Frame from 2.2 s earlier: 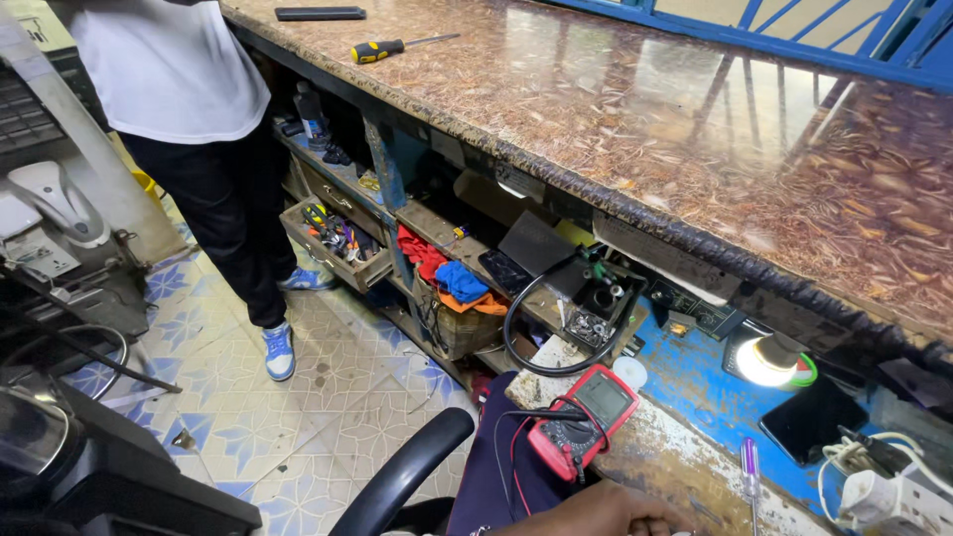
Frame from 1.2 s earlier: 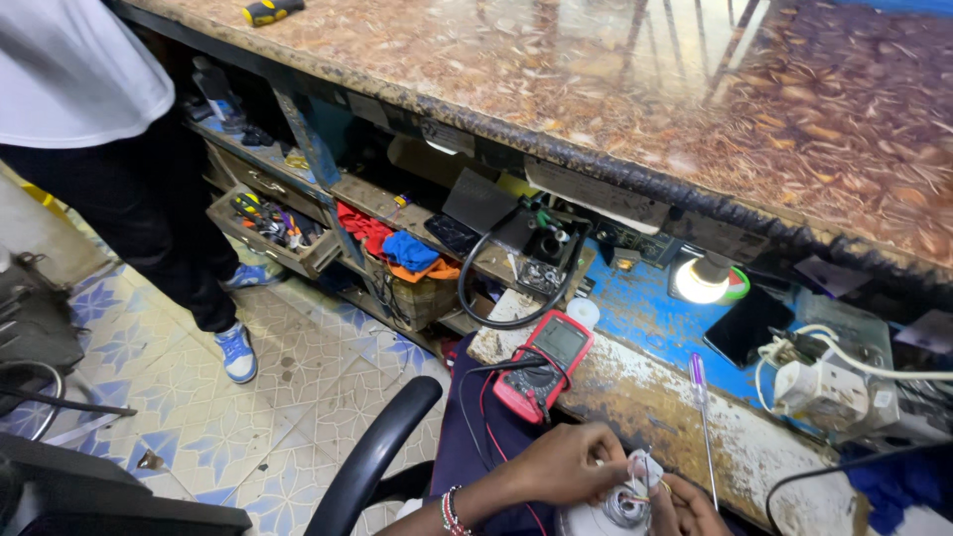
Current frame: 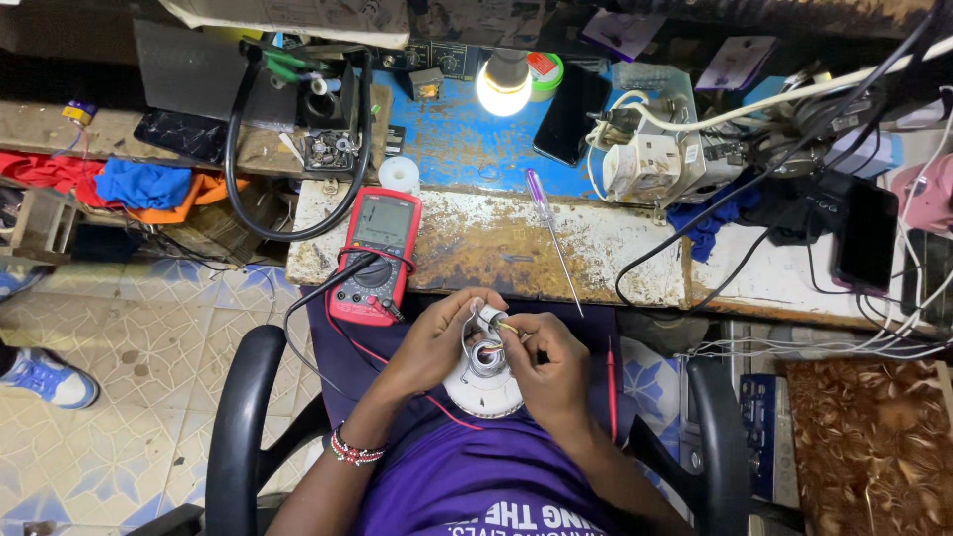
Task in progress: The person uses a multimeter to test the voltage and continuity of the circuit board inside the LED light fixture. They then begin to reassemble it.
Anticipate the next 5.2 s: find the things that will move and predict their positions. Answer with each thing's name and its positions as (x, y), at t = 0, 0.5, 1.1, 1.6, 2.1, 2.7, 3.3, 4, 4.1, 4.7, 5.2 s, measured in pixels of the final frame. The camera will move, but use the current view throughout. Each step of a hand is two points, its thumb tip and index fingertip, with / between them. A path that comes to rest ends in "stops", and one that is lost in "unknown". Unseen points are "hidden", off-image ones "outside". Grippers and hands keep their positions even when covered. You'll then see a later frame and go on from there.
white LED bulb with wired base: (484, 378) (486, 376) (490, 373) (492, 371) (492, 373) (498, 373) (494, 371) (493, 377) (490, 375) (505, 369) (500, 369)
left hand: (480, 308)/(503, 311) (486, 307)/(504, 309) (485, 336)/(495, 306) (494, 315)/(497, 316) (492, 324)/(490, 315) (499, 327)/(496, 320) (488, 319)/(487, 317) (492, 325)/(480, 324) (492, 325)/(481, 326) (492, 321)/(495, 334) (491, 318)/(493, 320)
right hand: (508, 337)/(508, 330) (508, 336)/(508, 321) (516, 332)/(517, 325) (524, 326)/(522, 288) (518, 329)/(515, 300) (524, 326)/(515, 294) (518, 330)/(532, 316) (522, 316)/(522, 313) (522, 316)/(523, 314) (517, 318)/(525, 309) (514, 323)/(523, 306)

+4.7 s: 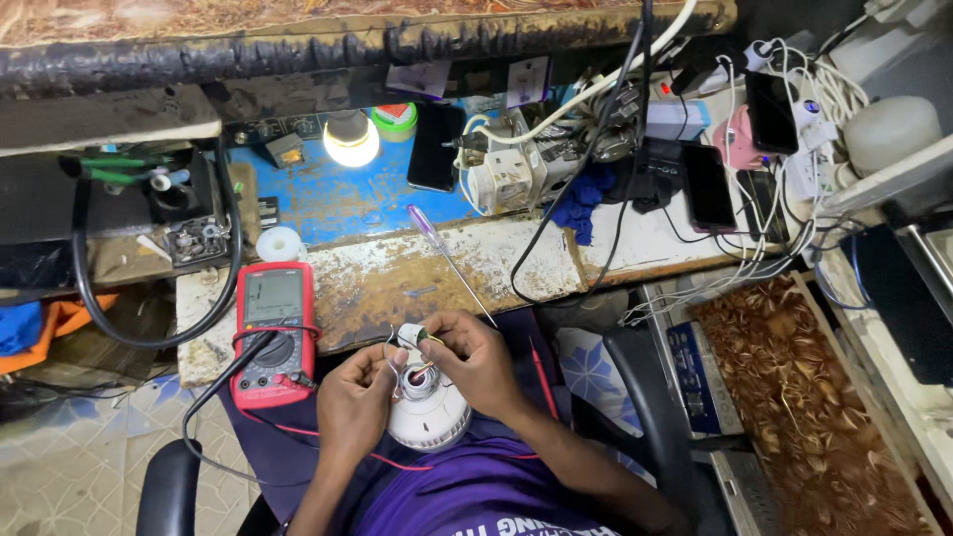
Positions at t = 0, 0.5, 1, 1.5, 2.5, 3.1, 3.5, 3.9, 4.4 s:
white LED bulb with wired base: (426, 406) (425, 407) (427, 405) (425, 407) (431, 402) (425, 405) (422, 410) (414, 394) (410, 383)
left hand: (401, 364)/(408, 375) (403, 361)/(407, 362) (406, 364)/(407, 361) (406, 369)/(407, 361) (424, 360)/(413, 338) (417, 358)/(412, 335) (406, 362)/(402, 338) (316, 437)/(331, 466) outside/(20, 488)
right hand: (423, 354)/(428, 342) (425, 359)/(430, 339) (424, 351)/(426, 334) (433, 352)/(439, 344) (436, 348)/(421, 342) (425, 351)/(414, 342) (422, 356)/(421, 346) (425, 347)/(423, 338) (421, 334)/(426, 328)

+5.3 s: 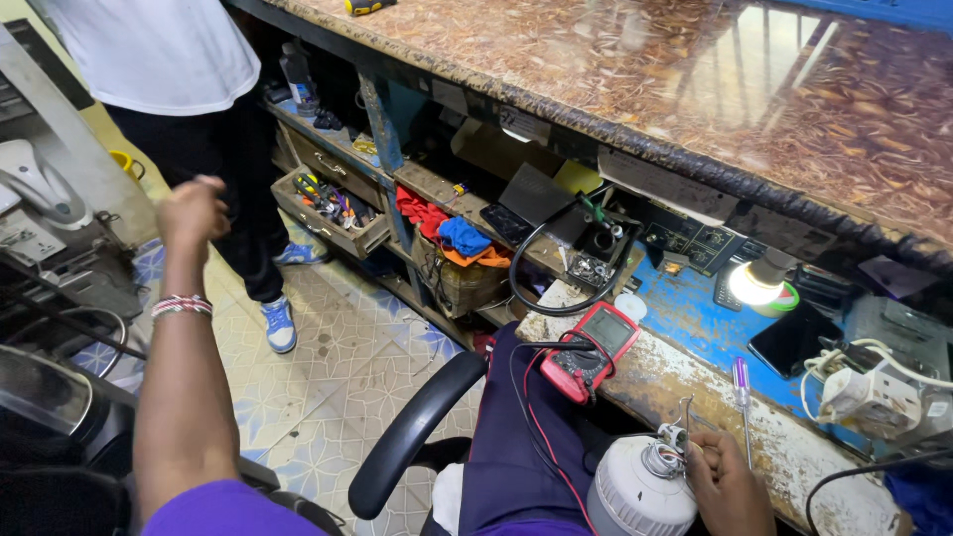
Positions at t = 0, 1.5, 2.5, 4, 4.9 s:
white LED bulb with wired base: (643, 485) (654, 494) (658, 492) (652, 493) (663, 489)
left hand: (207, 186)/(227, 187) (660, 455)/(665, 448) (676, 458)/(680, 443) (669, 438)/(676, 424) (680, 458)/(690, 433)
right hand: (691, 458)/(695, 453) (691, 466)/(694, 454) (690, 460)/(690, 448) (678, 455)/(686, 451) (697, 447)/(693, 431)

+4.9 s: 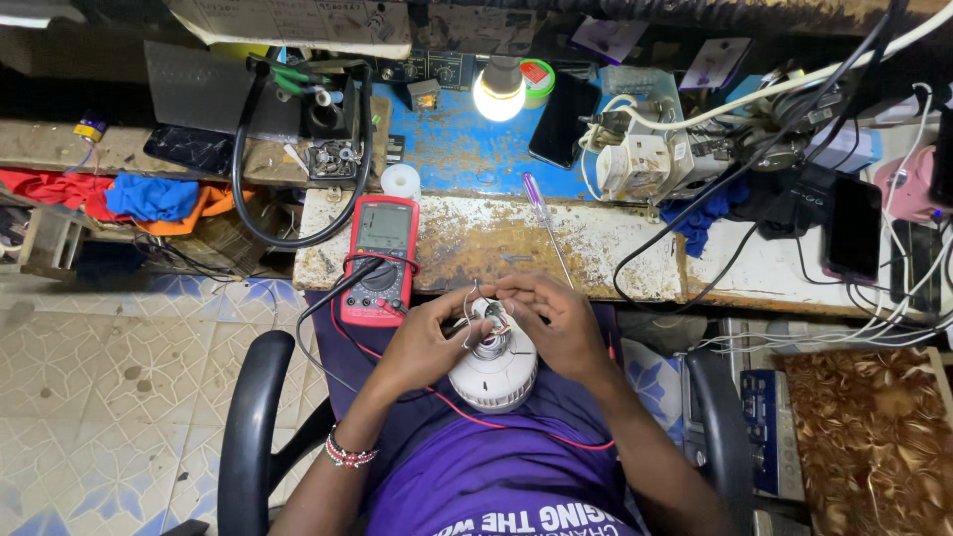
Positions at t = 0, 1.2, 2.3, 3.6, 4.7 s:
left hand: (494, 332)/(496, 294) (486, 335)/(485, 286) (482, 308)/(482, 309) (446, 335)/(458, 324) (447, 315)/(472, 320)
right hand: (504, 310)/(497, 292) (503, 335)/(500, 326) (479, 344)/(473, 338) (496, 330)/(485, 309) (498, 327)/(490, 317)

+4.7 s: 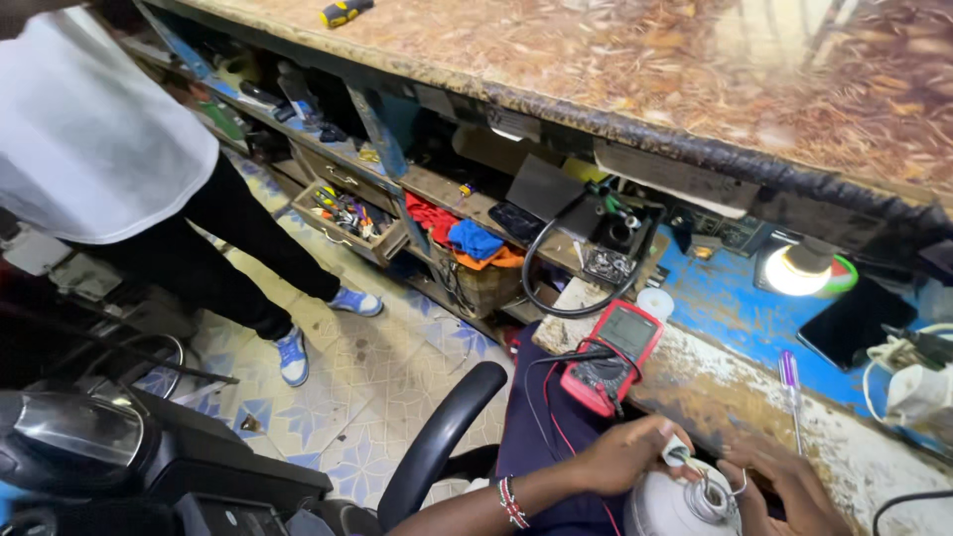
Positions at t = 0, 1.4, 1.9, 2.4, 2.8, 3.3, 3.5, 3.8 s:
white LED bulb with wired base: (683, 506) (684, 480) (684, 475) (679, 502) (695, 500) stops
left hand: (671, 433)/(689, 455) (684, 432)/(694, 452) (676, 426)/(685, 447) (674, 428)/(686, 448) (672, 424)/(693, 448) (682, 429)/(704, 453) (681, 430)/(703, 451) (698, 465)/(708, 445)

